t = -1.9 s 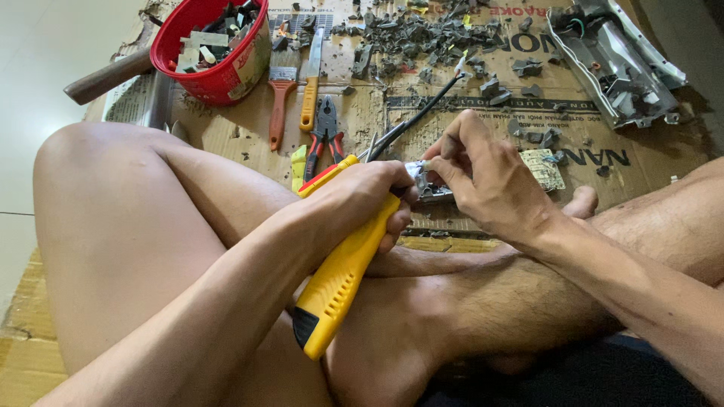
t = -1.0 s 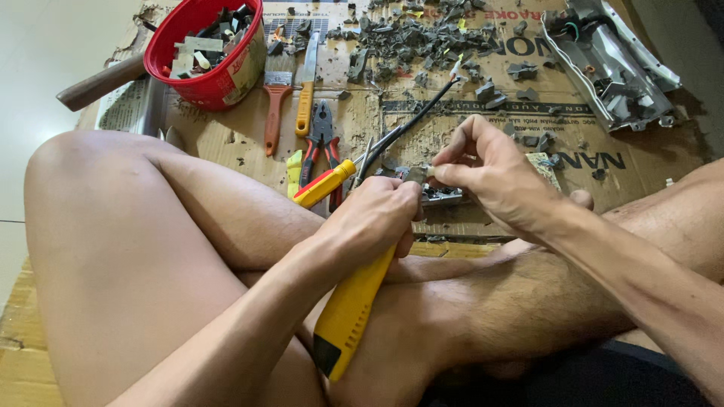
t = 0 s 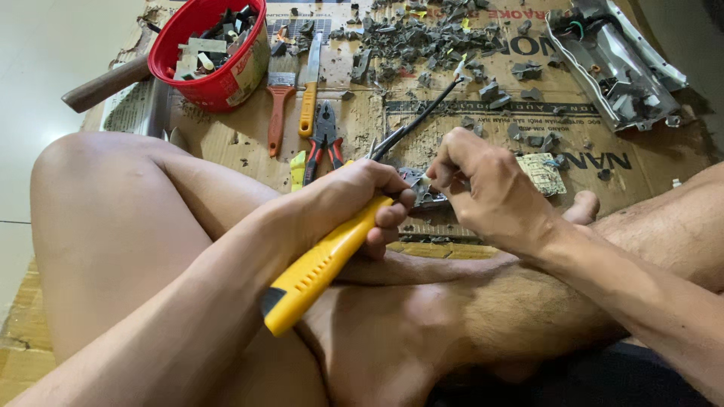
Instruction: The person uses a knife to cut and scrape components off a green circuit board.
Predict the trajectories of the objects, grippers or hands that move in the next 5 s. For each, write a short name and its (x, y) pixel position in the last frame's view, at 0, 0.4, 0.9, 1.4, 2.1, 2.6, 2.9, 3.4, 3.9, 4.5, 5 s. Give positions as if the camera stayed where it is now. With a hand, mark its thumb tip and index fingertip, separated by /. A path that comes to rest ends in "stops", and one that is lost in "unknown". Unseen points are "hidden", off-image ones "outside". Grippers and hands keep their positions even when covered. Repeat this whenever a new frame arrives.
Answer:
yellow utility knife: (330, 258) (367, 290) (366, 283) (365, 280) (367, 281) (365, 286) (367, 286) (367, 289) (369, 288) (369, 290) (356, 285)
small white component: (427, 177) (441, 168) (441, 178) (446, 149) (444, 149) (436, 161) (433, 161) (434, 161) (435, 163) (435, 166) (427, 171)
left hand: (406, 190)/(409, 200) (424, 188)/(430, 215) (417, 181)/(422, 203) (403, 173)/(417, 201) (417, 179)/(420, 203) (427, 185)/(432, 209) (428, 188)/(433, 213) (431, 187)/(436, 215) (432, 188)/(438, 217) (432, 191)/(437, 222) (425, 189)/(418, 217)
right hand: (443, 180)/(440, 183) (445, 150)/(458, 122) (456, 181)/(444, 157) (446, 152)/(440, 143) (437, 155)/(439, 156) (440, 150)/(431, 165) (438, 150)/(434, 166) (436, 146)/(438, 168) (435, 149)/(439, 170) (436, 158)/(436, 166) (434, 169)/(434, 173)

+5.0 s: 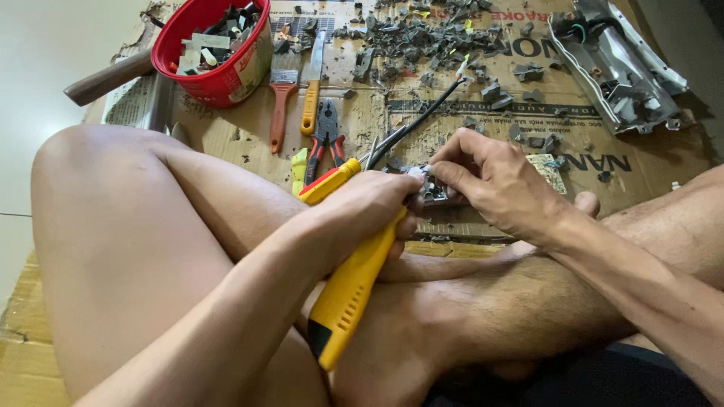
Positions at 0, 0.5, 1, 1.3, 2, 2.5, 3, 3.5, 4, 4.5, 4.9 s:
yellow utility knife: (355, 280) (344, 267) (362, 289) (363, 289) (353, 283) (349, 273) (362, 288) (361, 290) (372, 263) stops
small white component: (428, 168) (448, 142) (434, 158) (435, 162) (431, 168) (429, 166) (444, 151) (441, 160) (443, 159) (428, 182) (420, 182)
left hand: (425, 186)/(418, 214) (404, 167)/(403, 197) (432, 180)/(435, 211) (426, 172)/(425, 199) (425, 188)/(421, 216) (416, 176)/(416, 201) (425, 177)/(432, 214) (436, 178)/(439, 220) (404, 162)/(418, 187) (425, 192)/(416, 195) (417, 176)/(423, 196)
right hand: (435, 166)/(435, 171) (455, 145)/(459, 139) (437, 155)/(436, 159) (440, 154)/(437, 165) (437, 166)/(434, 166) (438, 165)/(439, 169) (452, 140)/(449, 147) (444, 147)/(448, 155) (450, 151)/(445, 153) (428, 177)/(420, 186) (419, 171)/(417, 178)

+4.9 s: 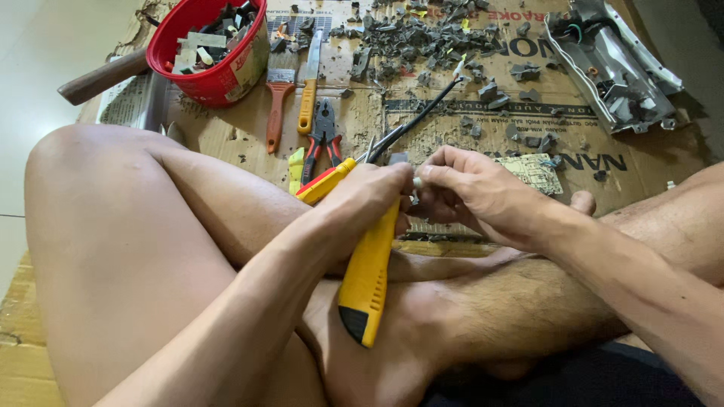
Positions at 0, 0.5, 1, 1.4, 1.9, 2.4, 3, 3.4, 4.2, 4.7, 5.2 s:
yellow utility knife: (369, 260) (365, 252) (373, 245) (379, 243) (357, 252) (363, 240) (366, 241) (374, 217) (341, 227) (353, 235) (349, 244)
small white component: (417, 182) (414, 176) (431, 163) (444, 151) (462, 137) (457, 136) (456, 137) (455, 127) hidden hidden hidden
left hand: (414, 175)/(420, 195) (415, 178)/(413, 182) (412, 159)/(401, 172) (412, 177)/(405, 166) (454, 135)/(437, 114) (453, 141)/(454, 129) (423, 135)/(421, 129) (442, 119)/(440, 118) (386, 158)/(379, 166) (394, 168)/(383, 171) (394, 175)/(383, 209)
right hand: (417, 170)/(414, 178) (418, 165)/(416, 170) (441, 160)/(423, 159) (444, 158)/(433, 150) (468, 119)/(457, 134) (459, 124)/(454, 141) (464, 121)/(454, 135) (468, 122)/(453, 126) (535, 112)/(539, 131) (526, 144)/(529, 145) (491, 131)/(502, 141)

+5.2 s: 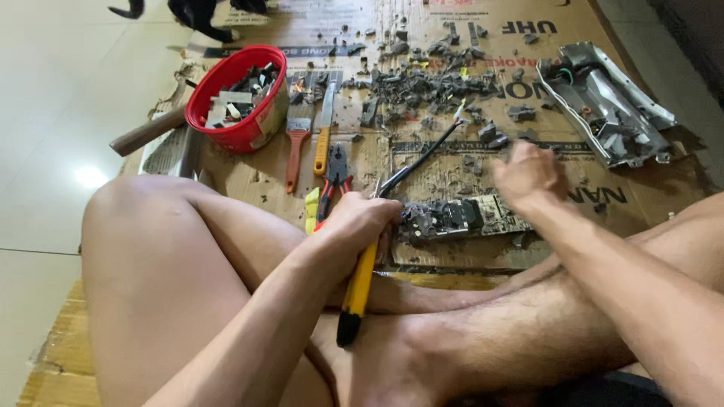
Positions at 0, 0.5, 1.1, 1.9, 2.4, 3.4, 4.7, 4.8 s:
yellow utility knife: (361, 277) (361, 264) (247, 112) (371, 304) (356, 320) (365, 343) (356, 332) (353, 331)
small white component: hidden (407, 197) (429, 200) (457, 204) (454, 206) (448, 214) (434, 219) (431, 220)
left hand: (401, 213)/(391, 245) (409, 195)/(409, 200) (235, 31)/(249, 58) (432, 217)/(436, 235) (432, 217)/(435, 250) (432, 230)/(433, 267) (425, 225)/(428, 245) (424, 226)/(425, 244)
right hand: (492, 169)/(503, 177) (408, 190)/(409, 192) (445, 175)/(449, 184) (468, 201)/(459, 202) (464, 198)/(456, 209) (448, 202)/(446, 217) (439, 214)/(433, 218) (433, 218)/(428, 219)

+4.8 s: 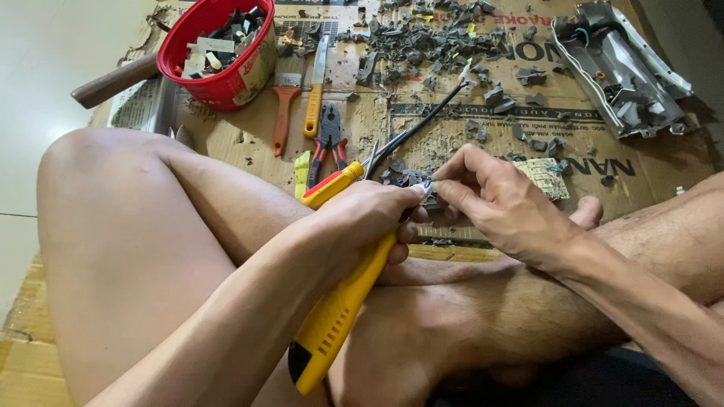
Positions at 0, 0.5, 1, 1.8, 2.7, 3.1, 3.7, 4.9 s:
yellow utility knife: (344, 303) (348, 296) (333, 294) (359, 306) (342, 288) (366, 262) (384, 261) (280, 102)
small white component: (433, 185) (438, 179) (433, 190) (445, 180) (437, 181) (435, 179) (433, 174) (193, 59)
left hand: (424, 192)/(424, 213) (428, 188)/(425, 212) (416, 197)/(420, 215) (435, 198)/(438, 228) (426, 183)/(419, 213) (401, 148)/(407, 177) (417, 150)/(422, 164) (211, 85)/(253, 112)
right hand: (436, 184)/(430, 185) (440, 186)/(440, 183) (439, 191)/(441, 189) (454, 170)/(462, 160) (445, 184)/(459, 178) (443, 179)/(456, 173) (446, 174)/(465, 161) (465, 215)/(477, 164)

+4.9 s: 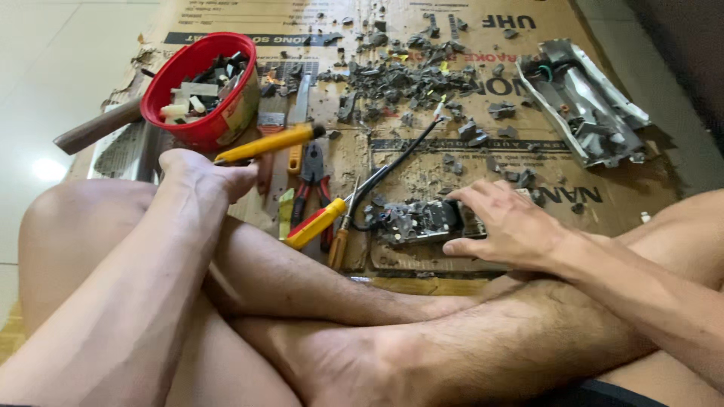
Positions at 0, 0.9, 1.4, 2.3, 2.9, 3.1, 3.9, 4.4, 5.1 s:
yellow and red screwdriver: (319, 222) (340, 194) (269, 203) stops
wooden-handled screwdriver: (339, 243) (339, 243) (344, 226) hidden hidden hidden hidden hidden hidden
circuit board with black cable: (452, 220) (449, 218) (451, 223) (454, 223) (455, 220) (450, 222) (456, 224) (447, 225) (454, 236)
left hand: (194, 133)/(236, 154) (350, 191)/(333, 197) (345, 232)/(335, 230) (393, 187)/(391, 208) (454, 215)/(438, 219) (425, 244)/(413, 237) (389, 214)/(384, 221) (372, 205)/(373, 211) (415, 189)/(406, 208)
right hand: (444, 251)/(454, 199) (420, 232)/(426, 200) (415, 238)/(430, 207) (422, 238)/(431, 208) (438, 238)/(433, 216) (440, 240)/(444, 210) (412, 215)/(433, 208) (430, 242)/(433, 209) (402, 180)/(409, 209)

